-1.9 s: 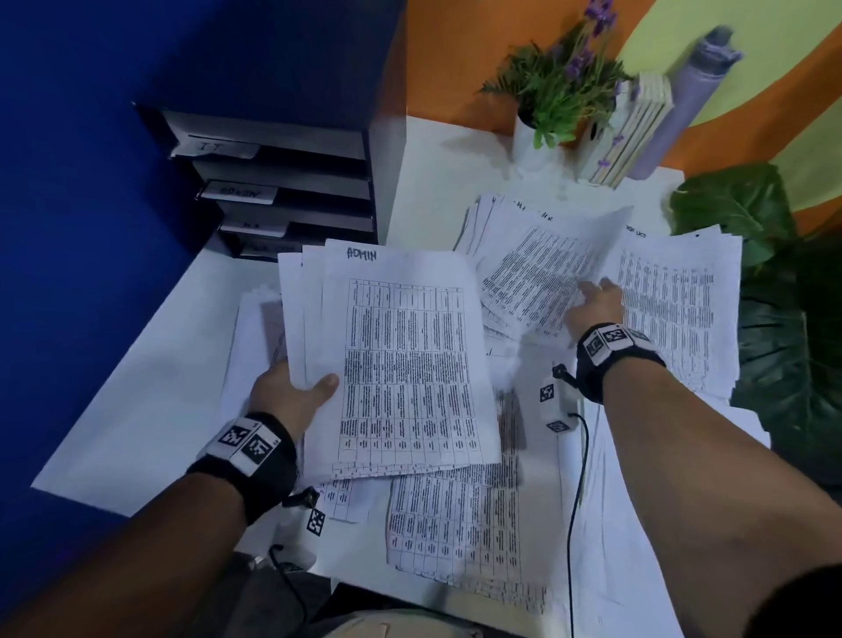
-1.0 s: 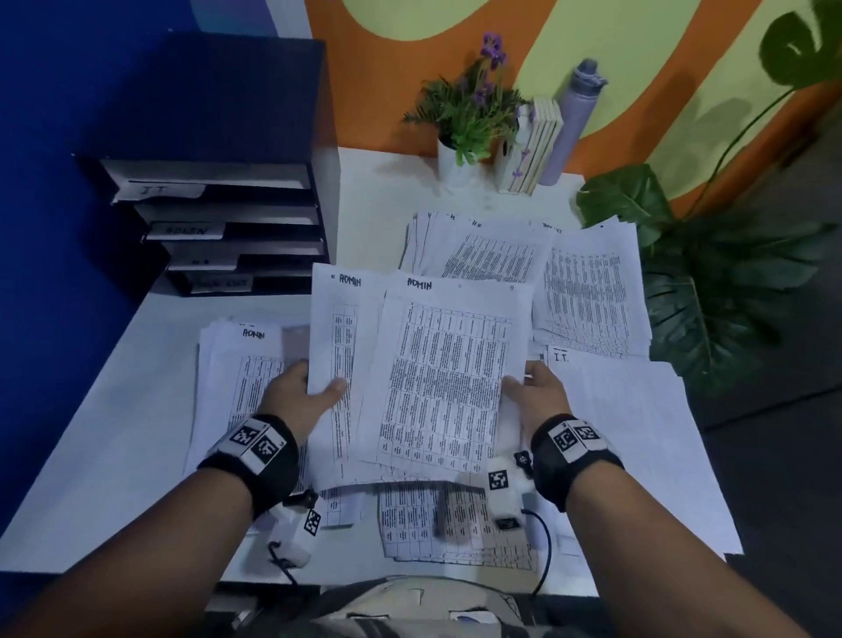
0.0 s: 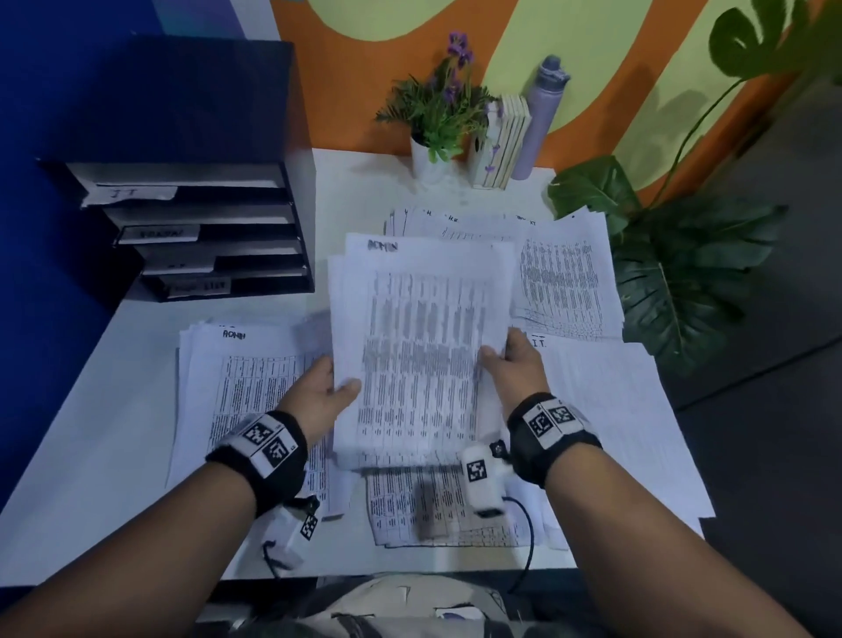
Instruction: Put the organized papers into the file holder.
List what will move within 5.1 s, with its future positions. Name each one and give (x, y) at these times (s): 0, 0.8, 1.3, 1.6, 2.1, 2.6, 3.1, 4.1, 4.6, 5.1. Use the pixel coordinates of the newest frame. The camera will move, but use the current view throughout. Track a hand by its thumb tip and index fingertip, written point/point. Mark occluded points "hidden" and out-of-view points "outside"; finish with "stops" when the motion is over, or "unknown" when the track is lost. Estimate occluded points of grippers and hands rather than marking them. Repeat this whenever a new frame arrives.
bunch of ADMIN sheets: (421, 353) (462, 411) (411, 401) (411, 401) (411, 401) (411, 401) (411, 401) (411, 401) (411, 401) hidden
bunch of ADMIN sheets: (253, 388) (253, 388) (253, 388) (253, 388) (275, 439) (272, 423) (294, 421) (295, 430) (299, 423) (429, 416)
left hand: (357, 378)/(359, 363) (302, 409)/(279, 372) (290, 444)/(255, 396) (301, 468)/(274, 415) (243, 449)/(199, 403) (244, 422)/(233, 407) (231, 410)/(204, 372) (245, 406)/(221, 424) (239, 390)/(249, 377) (271, 436)/(226, 386)
right hand: (483, 349)/(483, 340) (521, 392)/(529, 371) (431, 442)/(416, 405) (368, 403)/(382, 377) (364, 394)/(374, 397) (377, 383)/(385, 392) (398, 387)/(418, 383) (399, 394)/(401, 386) (395, 394)/(407, 372) (495, 398)/(512, 350)

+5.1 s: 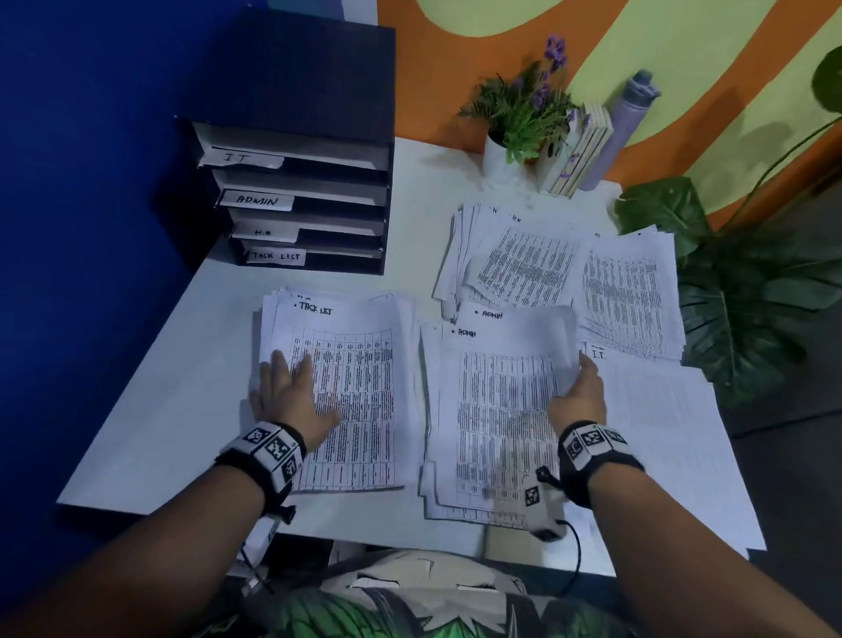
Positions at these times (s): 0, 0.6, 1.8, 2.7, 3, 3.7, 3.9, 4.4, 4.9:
bunch of ADMIN sheets: (507, 408) (532, 392) stops
bunch of TASK LIST sheets: (345, 392) (382, 404) (402, 372) (453, 381) (470, 366) (662, 285) (650, 286) (627, 296) (627, 296)
bunch of H.R. sheets: hidden (291, 343) (291, 343) (291, 343) (291, 343) (291, 343) (291, 343) (291, 343) (387, 401)
left hand: (340, 406)/(303, 353) (329, 403)/(318, 363) (336, 373)/(333, 355) (370, 340)/(379, 342) (419, 350)/(417, 331) (417, 371)/(404, 339) (399, 375)/(377, 344) (366, 392)/(319, 356) (368, 429)/(342, 385)
right hand: (559, 401)/(580, 357) (434, 395)/(441, 386) (452, 363)/(464, 346) (510, 377)/(520, 361) (534, 354)/(548, 340) (710, 338)/(708, 332) (702, 332)/(700, 326) (601, 318)/(596, 300) (423, 379)/(444, 371)

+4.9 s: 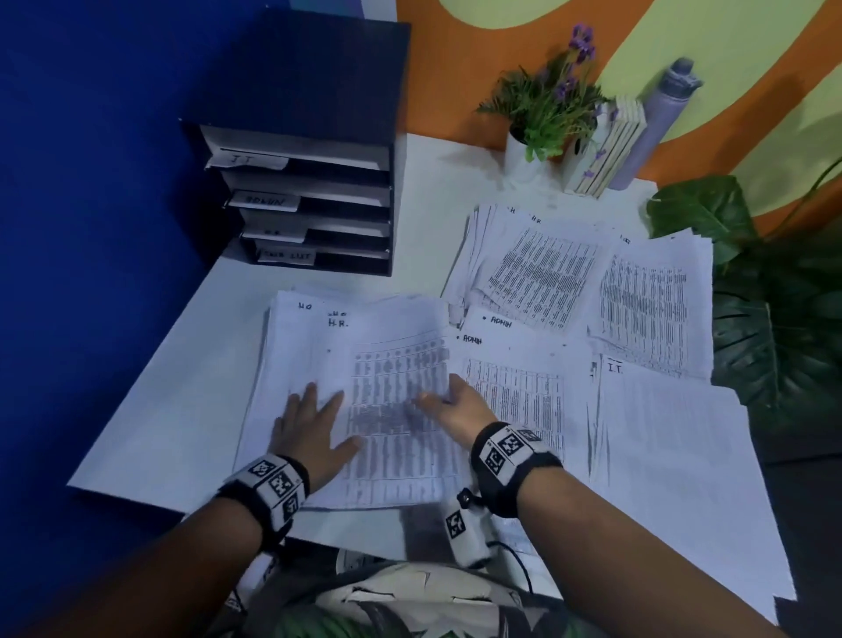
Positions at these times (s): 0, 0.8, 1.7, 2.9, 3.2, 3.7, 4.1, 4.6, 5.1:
bunch of H.R. sheets: (388, 405) (389, 399) (404, 374) (542, 265) (532, 265) stops
bunch of H.R. sheets: hidden hidden hidden (347, 395) (347, 395) (388, 391) (393, 397) (405, 400) (407, 409)
left hand: (361, 434)/(339, 387) (309, 401)/(294, 371) (322, 386)/(321, 349) (327, 407)/(287, 355) (329, 409)/(282, 354) (321, 394)/(299, 364) (311, 403)/(300, 370) (313, 393)/(304, 381) (329, 391)/(313, 351)
right hand: (417, 388)/(444, 379) (464, 394)/(482, 398) (468, 392)/(469, 376) (574, 304)/(600, 275) (450, 345)/(448, 339) (449, 381)/(453, 379) (464, 385)/(478, 370) (477, 387)/(507, 375) (467, 399)/(493, 383)

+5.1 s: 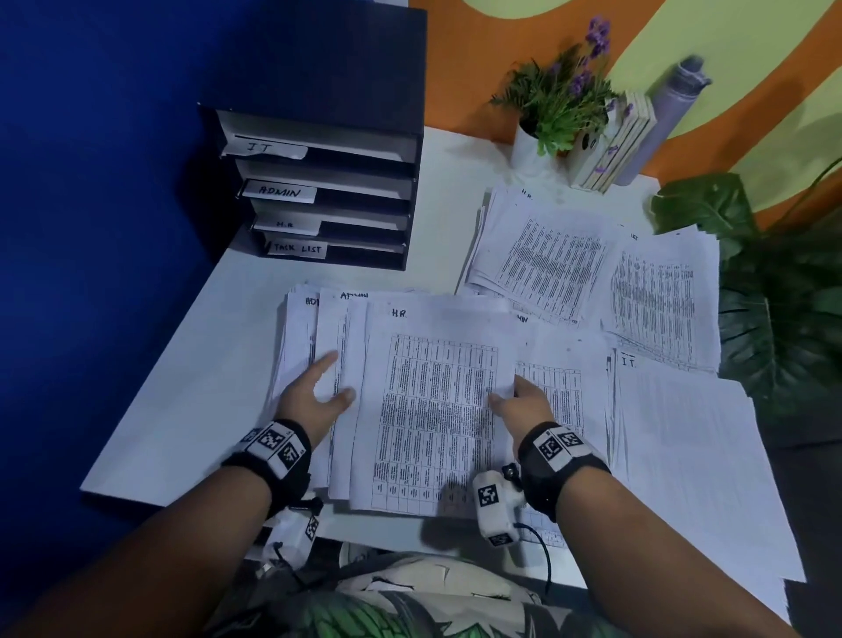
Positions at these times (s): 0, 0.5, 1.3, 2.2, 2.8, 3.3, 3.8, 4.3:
bunch of H.R. sheets: (428, 405) (423, 402) (431, 403) (417, 368) (529, 283) (531, 255) stops
ADMIN printed sheet: (349, 297) hidden hidden (404, 249) (384, 358) (384, 356) (460, 366) (516, 415)
left hand: (352, 388)/(333, 347) (351, 374)/(339, 396) (345, 379)/(340, 375) (350, 350)/(349, 371) (348, 374)/(352, 353) (340, 368)/(352, 343) (383, 376)/(391, 331) (365, 429)/(332, 380)
right hand: (488, 394)/(511, 378) (482, 388)/(484, 384) (496, 400)/(498, 383) (485, 345)/(491, 329) (576, 294)/(586, 291) (565, 268)/(568, 237) (526, 371)/(516, 341) (539, 399)/(539, 365)

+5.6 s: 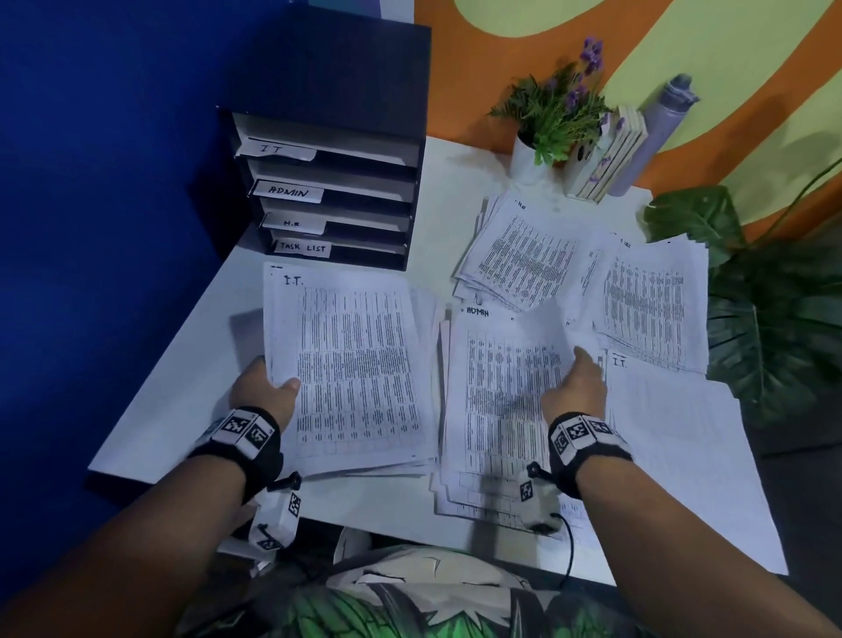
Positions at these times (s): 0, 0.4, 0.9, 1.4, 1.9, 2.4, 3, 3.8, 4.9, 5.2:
ADMIN printed sheet: (510, 395) (551, 369) stops
bunch of I.T. sheets: (349, 368) (386, 374) (401, 381) (423, 392) (414, 389) (411, 397) (432, 389) (414, 399) (422, 356) (419, 278)
left hand: (293, 380)/(283, 368) (327, 372)/(311, 354) (310, 386)/(312, 370) (305, 402)/(284, 353) (315, 391)/(314, 370) (335, 391)/(351, 368) (311, 386)/(291, 349) (307, 363)/(299, 351) (316, 309)/(323, 297) (336, 276)/(326, 262)
right hand: (554, 395)/(568, 355) (445, 358)/(462, 348) (479, 371)/(491, 358) (482, 389)/(486, 373) (459, 367)/(482, 368) (452, 375)/(478, 358) (484, 379)/(490, 367) (469, 372)/(485, 371) (472, 340)/(480, 335) (465, 315)/(478, 287)

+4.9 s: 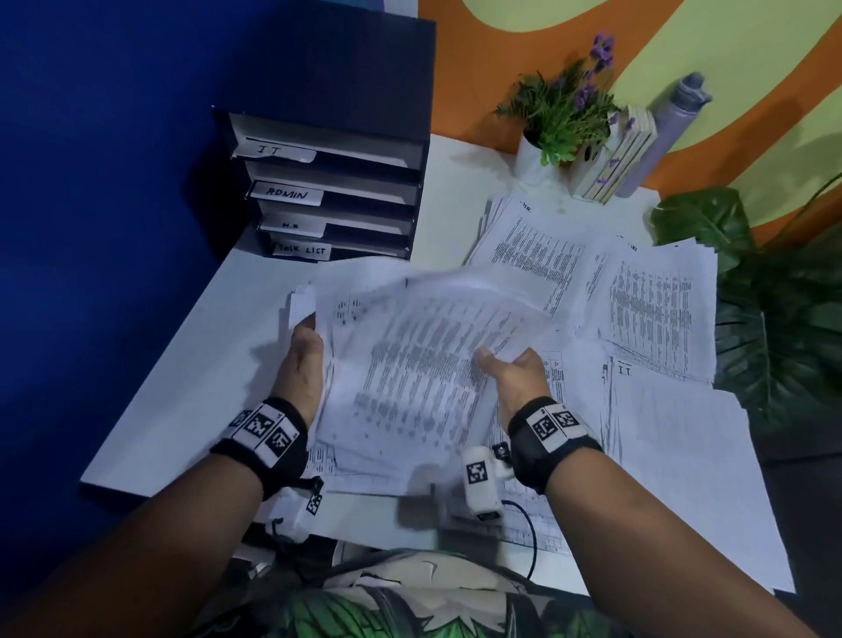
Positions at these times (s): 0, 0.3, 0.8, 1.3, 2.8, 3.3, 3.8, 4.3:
bunch of I.T. sheets: (424, 372) (422, 295) (450, 295) (669, 419) (681, 454) stops
ADMIN printed sheet: hidden (415, 438) (415, 438) (415, 438) (407, 399) (412, 374) (522, 386) (522, 386)
faintly printed I.T. sheet: hidden hidden hidden hidden (320, 341) (329, 372) (358, 372) (398, 396)
left hand: (315, 320)/(321, 306) (335, 287)/(324, 274) (392, 293)/(375, 276) (441, 367)/(435, 341) (332, 409)/(315, 367) (315, 381)/(309, 372) (291, 368)/(279, 350) (293, 370)/(290, 371)
right hand: (476, 351)/(484, 346) (469, 328)/(482, 299) (506, 327)/(514, 299) (730, 456)/(721, 448) (452, 384)/(472, 371) (473, 383)/(483, 379) (542, 400)/(573, 348) (466, 377)/(486, 386)

